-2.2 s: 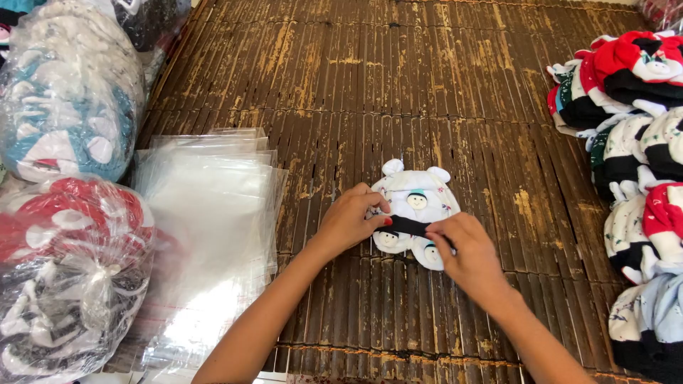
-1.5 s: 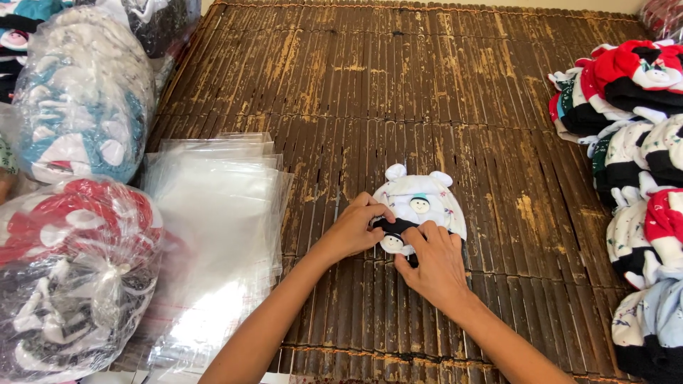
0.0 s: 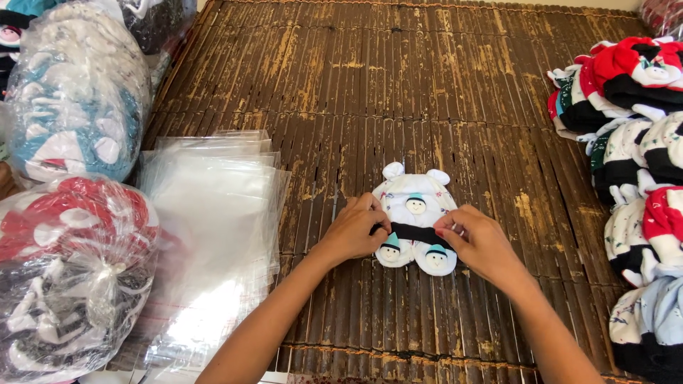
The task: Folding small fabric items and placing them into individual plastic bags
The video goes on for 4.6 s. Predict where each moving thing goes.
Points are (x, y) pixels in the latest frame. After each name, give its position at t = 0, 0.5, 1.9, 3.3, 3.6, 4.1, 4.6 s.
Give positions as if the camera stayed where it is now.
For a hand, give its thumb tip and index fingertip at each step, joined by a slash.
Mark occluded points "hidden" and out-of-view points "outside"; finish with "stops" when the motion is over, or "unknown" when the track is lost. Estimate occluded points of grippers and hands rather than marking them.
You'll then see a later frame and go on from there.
clear plastic bag: hidden hidden hidden (389, 156) (399, 180) (393, 166) (389, 169)
left hand: (382, 232)/(380, 235) (384, 235)/(377, 234) (379, 219)/(389, 213) (418, 261)/(425, 169) (394, 223)/(406, 209) (387, 172)/(388, 169) (398, 218)/(395, 213)
right hand: (445, 236)/(439, 231) (441, 243)/(437, 234) (400, 219)/(394, 188) (428, 208)/(421, 213) (441, 201)/(439, 212) (445, 210)/(467, 223) (415, 221)/(438, 221)

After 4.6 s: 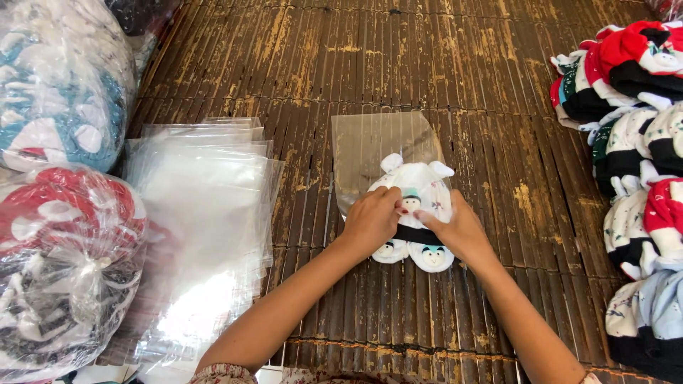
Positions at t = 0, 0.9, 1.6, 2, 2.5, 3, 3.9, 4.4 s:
white baby hat and booties set: (416, 211) (429, 226) (435, 233) (439, 228) (430, 230) (430, 226) (434, 224) (465, 223)
clear plastic bag: (386, 162) (375, 157) (378, 154) (383, 156) (391, 160) (383, 158) (374, 152) (372, 153)
left hand: (396, 212)/(393, 207) (382, 175)/(400, 170) (372, 182)/(387, 176) (396, 205)/(394, 207) (422, 233)/(408, 217) (401, 222)/(404, 214) (379, 200)/(386, 200) (353, 220)/(388, 188)
right hand: (412, 215)/(436, 215) (432, 228)/(442, 202) (442, 238)/(440, 202) (445, 221)/(468, 190) (443, 236)/(446, 223) (427, 259)/(427, 227) (444, 251)/(443, 225) (477, 243)/(475, 219)

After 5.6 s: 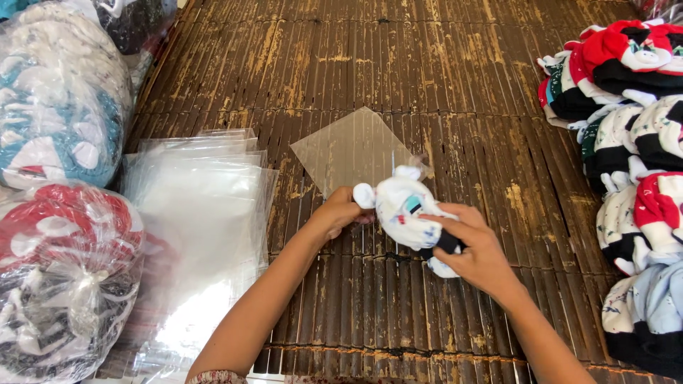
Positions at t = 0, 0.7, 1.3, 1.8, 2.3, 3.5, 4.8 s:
white baby hat and booties set: (412, 218) (412, 220) (410, 208) (412, 217) (409, 221) (404, 217) (397, 204)
clear plastic bag: (360, 160) (354, 159) (376, 161) (380, 168) (389, 171) (387, 167) (385, 165)
left hand: (376, 204)/(375, 201) (369, 204)/(388, 184) (392, 206)/(414, 196) (401, 223)/(406, 194) (397, 228)/(426, 216) (388, 249)/(399, 228) (360, 235)/(373, 191)
right hand: (435, 249)/(425, 217) (429, 244)/(424, 220) (418, 234)/(418, 208) (443, 220)/(458, 202) (425, 212)/(439, 187) (450, 235)/(439, 221) (442, 227)/(447, 215)

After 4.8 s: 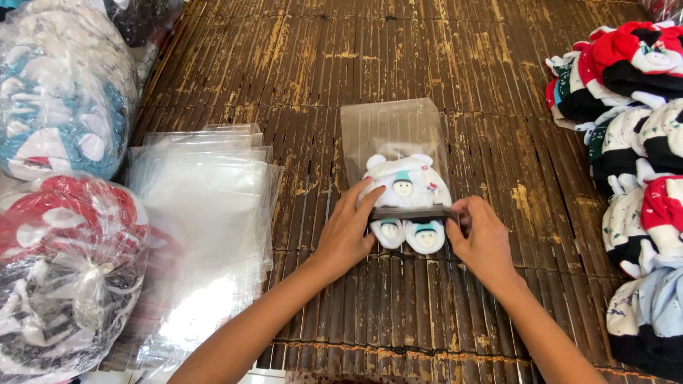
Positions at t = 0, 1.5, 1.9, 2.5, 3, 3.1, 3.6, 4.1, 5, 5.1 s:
white baby hat and booties set: (407, 201) (417, 197) (419, 205) (421, 203) (419, 200) (419, 200) (417, 207) (411, 192) (423, 202) (424, 204)
clear plastic bag: (395, 160) (418, 157) (418, 161) (415, 165) (413, 163) (410, 163) (403, 167) (394, 156) (405, 167) (405, 167)
left hand: (369, 231)/(382, 186) (384, 222)/(364, 185) (398, 232)/(408, 191) (398, 227)/(410, 196) (392, 210)/(407, 189) (389, 207)/(406, 188) (406, 223)/(422, 200) (413, 215)/(427, 193) (377, 228)/(406, 196) (378, 236)/(410, 195)
right hand: (452, 224)/(457, 212) (470, 214)/(470, 204) (481, 226)/(479, 212) (400, 255)/(417, 223) (397, 244)/(418, 204) (403, 240)/(422, 207) (425, 251)/(425, 211) (419, 226)/(414, 199) (435, 230)/(427, 193) (433, 238)/(424, 198)

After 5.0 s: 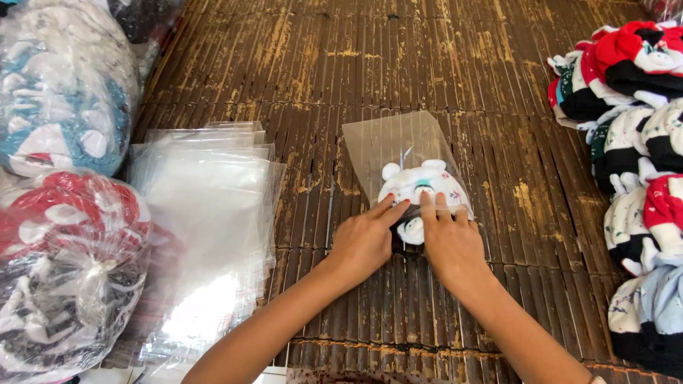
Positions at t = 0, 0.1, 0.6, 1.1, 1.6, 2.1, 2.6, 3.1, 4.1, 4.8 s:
white baby hat and booties set: (424, 203) (424, 205) (420, 200) (410, 199) (400, 190) (403, 205) (408, 199) (407, 202) (418, 194) (426, 192)
clear plastic bag: (406, 167) (405, 168) (402, 166) (394, 170) (388, 156) (393, 174) (391, 163) (396, 162) (391, 160) (398, 168)
left hand: (377, 228)/(407, 197) (379, 237)/(411, 195) (419, 214)/(446, 193) (429, 218)/(454, 196) (424, 216)/(449, 197) (431, 225)/(454, 209) (394, 188)/(389, 152) (374, 196)/(347, 180) (395, 189)/(394, 180) (403, 201)/(402, 177)
right hand: (435, 231)/(428, 194) (434, 239)/(424, 198) (431, 246)/(424, 220) (419, 246)/(416, 230) (403, 229)/(405, 216) (401, 253)/(404, 241) (418, 256)/(404, 215) (433, 197)/(442, 196) (469, 204)/(437, 203) (449, 203)/(448, 195)

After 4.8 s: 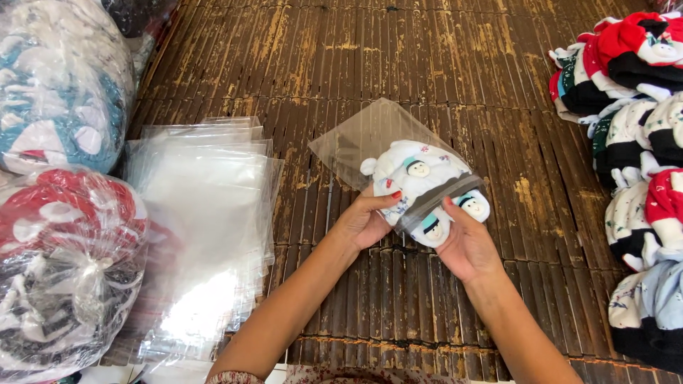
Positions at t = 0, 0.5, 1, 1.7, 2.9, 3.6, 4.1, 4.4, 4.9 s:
white baby hat and booties set: (424, 190) (433, 201) (436, 213) (425, 219) (420, 194) (419, 203) (418, 203) (417, 199) (412, 188)
clear plastic bag: (396, 165) (413, 182) (407, 187) (393, 201) (427, 211) (422, 222) (422, 224) (421, 221) (413, 208)
left hand: (400, 198)/(400, 174) (413, 238)/(414, 220) (397, 227)/(401, 228) (465, 271)/(457, 220) (439, 277)/(457, 250) (426, 313)/(433, 279) (366, 227)/(365, 239) (372, 241)/(371, 240) (354, 218)/(353, 216)
right hand: (447, 200)/(446, 193) (451, 211)/(452, 200) (455, 222)/(455, 213) (460, 244)/(457, 234) (432, 221)/(429, 203) (487, 353)/(450, 335) (477, 229)/(478, 241) (476, 229)/(475, 235) (470, 224)/(467, 228)

